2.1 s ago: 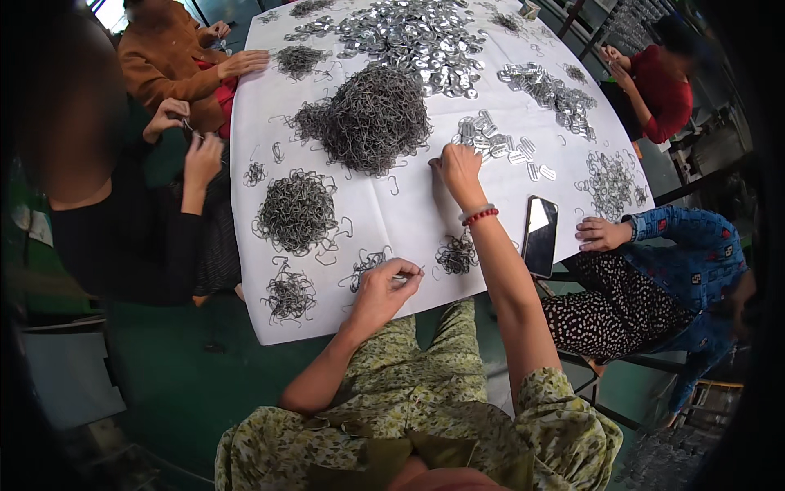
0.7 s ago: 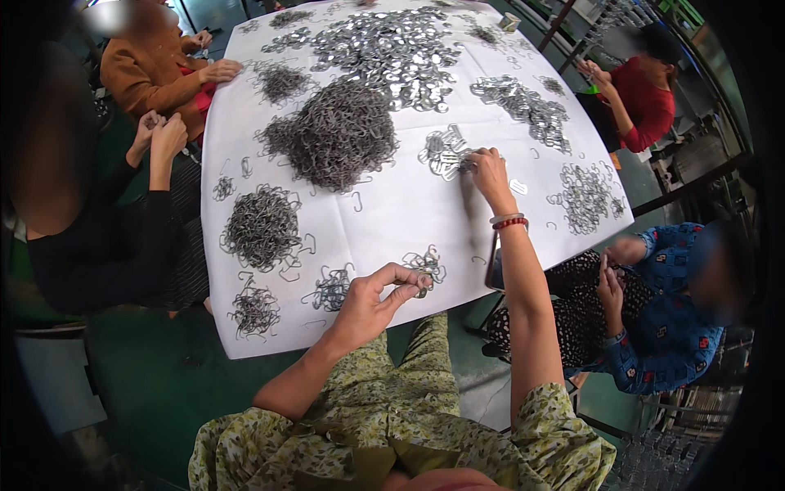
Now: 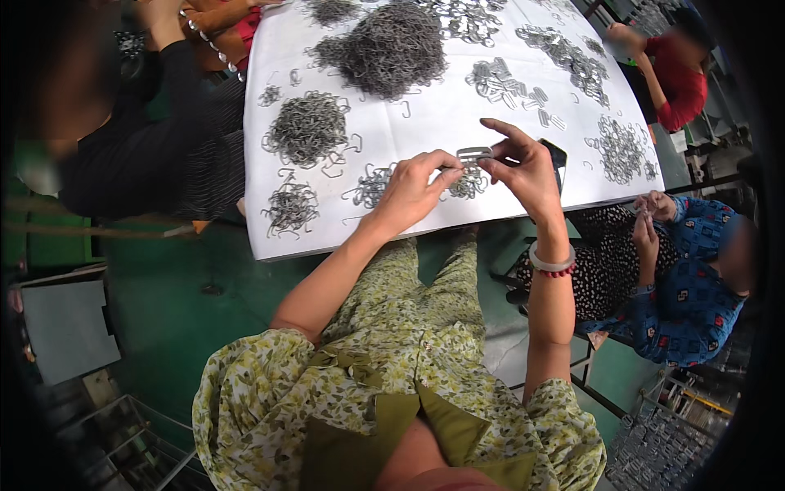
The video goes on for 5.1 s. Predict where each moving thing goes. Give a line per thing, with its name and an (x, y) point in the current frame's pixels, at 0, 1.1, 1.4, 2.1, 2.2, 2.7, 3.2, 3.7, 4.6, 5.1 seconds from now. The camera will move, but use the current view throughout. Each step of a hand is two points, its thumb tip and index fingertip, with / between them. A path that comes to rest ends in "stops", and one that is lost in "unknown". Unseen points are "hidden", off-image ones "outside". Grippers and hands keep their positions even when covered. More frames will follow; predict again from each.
chain of slotted metal plates and hooks: (469, 157) (490, 197) (507, 211) (517, 233) (518, 233) (505, 242) (496, 237) (499, 246) (497, 229) (515, 218)
slotted metal plate: hidden hidden hidden hidden hidden hidden hidden hidden (515, 123) (526, 212)
left hand: (458, 176)/(456, 170) (366, 108)/(351, 105) (352, 125)/(351, 123) (342, 102)/(337, 102) (336, 95)/(331, 95) (407, 144)/(410, 143) (497, 229)/(494, 221) (494, 247)/(494, 244) (494, 237)/(492, 230) (510, 232)/(502, 223)
right hand: (486, 166)/(485, 125) (509, 185)/(509, 170) (525, 206)/(531, 190) (532, 237)/(543, 215) (533, 239)/(543, 221) (519, 246)/(526, 232) (506, 239)/(512, 229) (566, 140)/(563, 139) (516, 127)/(514, 112) (525, 225)/(539, 206)

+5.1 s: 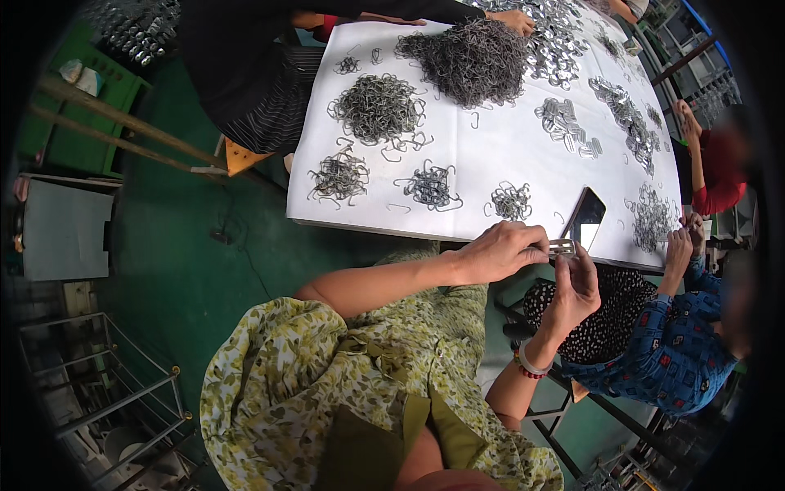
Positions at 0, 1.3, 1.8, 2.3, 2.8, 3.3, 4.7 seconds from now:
chain of slotted metal plates and hooks: (552, 250) (546, 286) (555, 284) (550, 281) (551, 268) (540, 271) (534, 268)
slotted metal plate: (563, 247) (569, 283) (563, 286) (559, 283) hidden hidden hidden
left hand: (545, 261)/(539, 251) (501, 194)/(499, 190) (415, 109)/(416, 106) (438, 100)/(438, 96) (544, 271)/(544, 260) (538, 271)/(537, 265) (435, 108)/(433, 106)
right hand: (559, 259)/(575, 245) (567, 294)/(582, 283) (561, 296)/(575, 287) (557, 294)/(571, 284) (540, 277)/(553, 266) (586, 202)/(589, 192) (552, 279)/(564, 273)

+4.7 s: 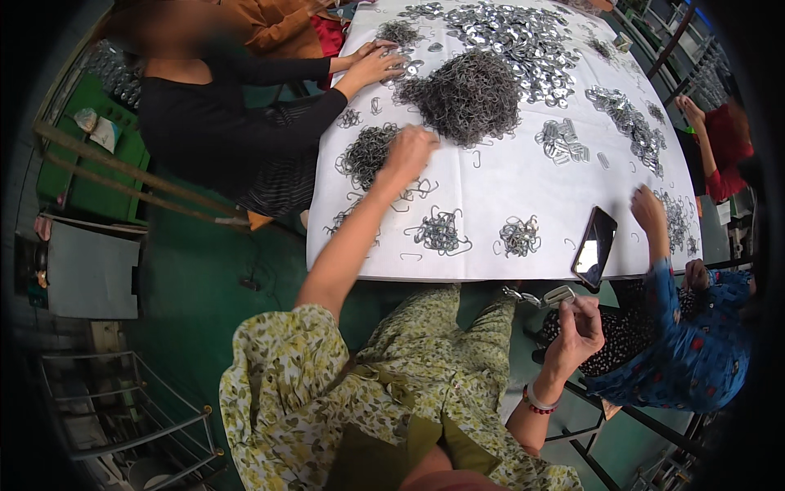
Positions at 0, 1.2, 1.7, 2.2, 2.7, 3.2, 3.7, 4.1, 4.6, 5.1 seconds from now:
chain of slotted metal plates and hooks: (542, 297) (549, 308) (548, 305) (531, 293) (531, 287) (527, 299) (528, 292) (547, 279) (533, 289) (530, 292)
slotted metal plate: hidden hidden hidden hidden hidden hidden (564, 192) (562, 276) (552, 285) (548, 285)
left hand: (436, 152)/(435, 150) (406, 135)/(405, 134) (407, 132)/(410, 127) (519, 241)/(519, 243) (535, 283)/(536, 276) (527, 305)/(529, 297) (528, 300)/(532, 290) (547, 292)/(541, 279) (481, 195)/(483, 185) (421, 143)/(424, 140)
right hand: (560, 305)/(571, 298) (567, 313)/(577, 307) (568, 313)/(579, 306) (544, 296)/(553, 287) (536, 293)/(545, 285) (569, 171)/(560, 159) (558, 194)/(561, 190) (561, 285)/(574, 270) (552, 296)/(567, 282) (546, 297)/(561, 283)

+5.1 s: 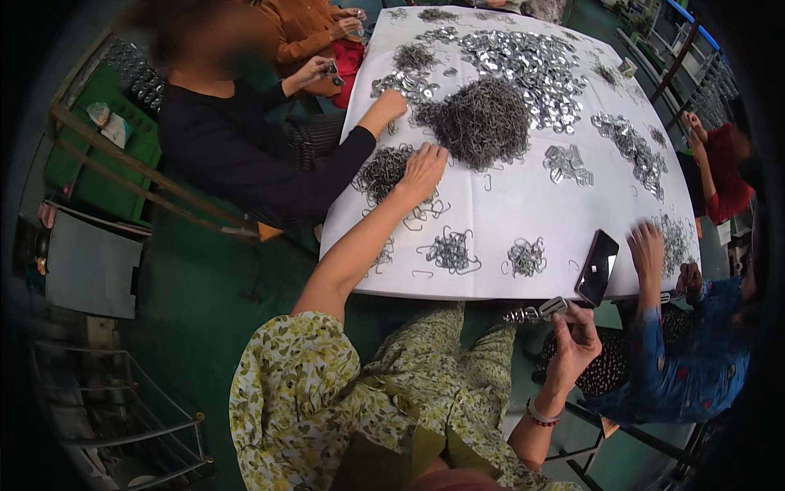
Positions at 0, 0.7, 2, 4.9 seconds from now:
left hand: (434, 166)/(437, 163) (436, 164)/(437, 160) (539, 335)/(539, 327) (540, 323)/(541, 316)
right hand: (552, 318)/(566, 305) (539, 325)/(552, 312) (557, 181)/(566, 181) (566, 175)/(571, 177)

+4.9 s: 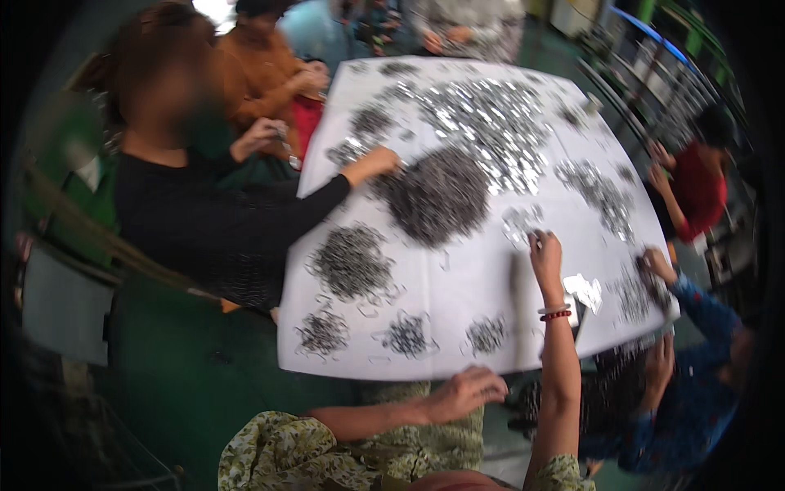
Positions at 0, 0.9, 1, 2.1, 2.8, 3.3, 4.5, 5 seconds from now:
chain of slotted metal plates and hooks: (500, 392) (526, 379) (526, 380) (498, 388) (501, 388) (510, 385) (491, 381) (519, 376)
slotted metal plate: hidden hidden hidden hidden hidden hidden (519, 315) (531, 371)
left hand: (499, 398)/(500, 391) (516, 392)/(513, 383) (515, 392)/(512, 383) (365, 234)/(361, 232) (506, 384)/(505, 376) (514, 381)/(515, 375) (497, 380)/(499, 376) (506, 389)/(505, 379)
right hand: (529, 233)/(534, 234) (540, 379)/(547, 370) (539, 380)/(547, 371) (526, 393)/(539, 381) (508, 391)/(527, 377) (509, 391)/(532, 370) (523, 320)/(528, 301) (531, 381)/(553, 361)

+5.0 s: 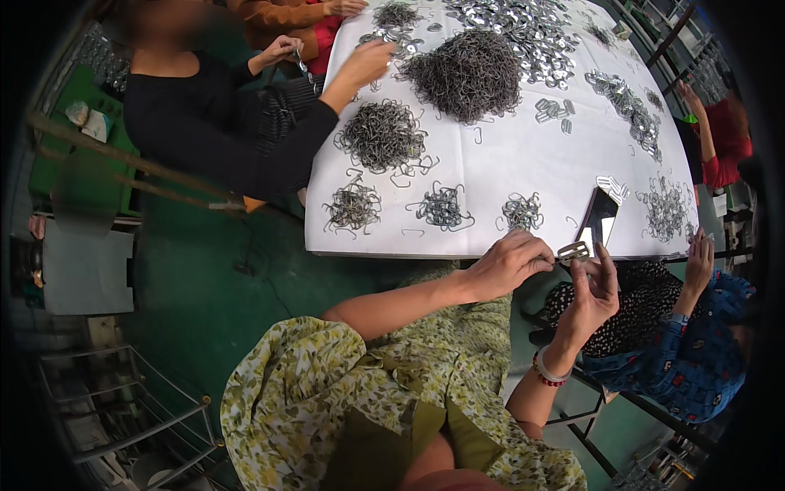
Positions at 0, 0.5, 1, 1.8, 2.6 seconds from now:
chain of slotted metal plates and hooks: (561, 258) (535, 273) (529, 274) (570, 286) outside
slotted metal plate: (573, 253) (565, 270) (557, 268) hidden hidden
left hand: (548, 270)/(547, 259) (417, 119)/(413, 113) (402, 120)/(402, 116) (587, 265)/(590, 258) (641, 381)/(655, 380)
right hand: (573, 264)/(594, 246) (563, 281)/(578, 267) (558, 279)/(572, 268) (586, 275)/(597, 261) unknown

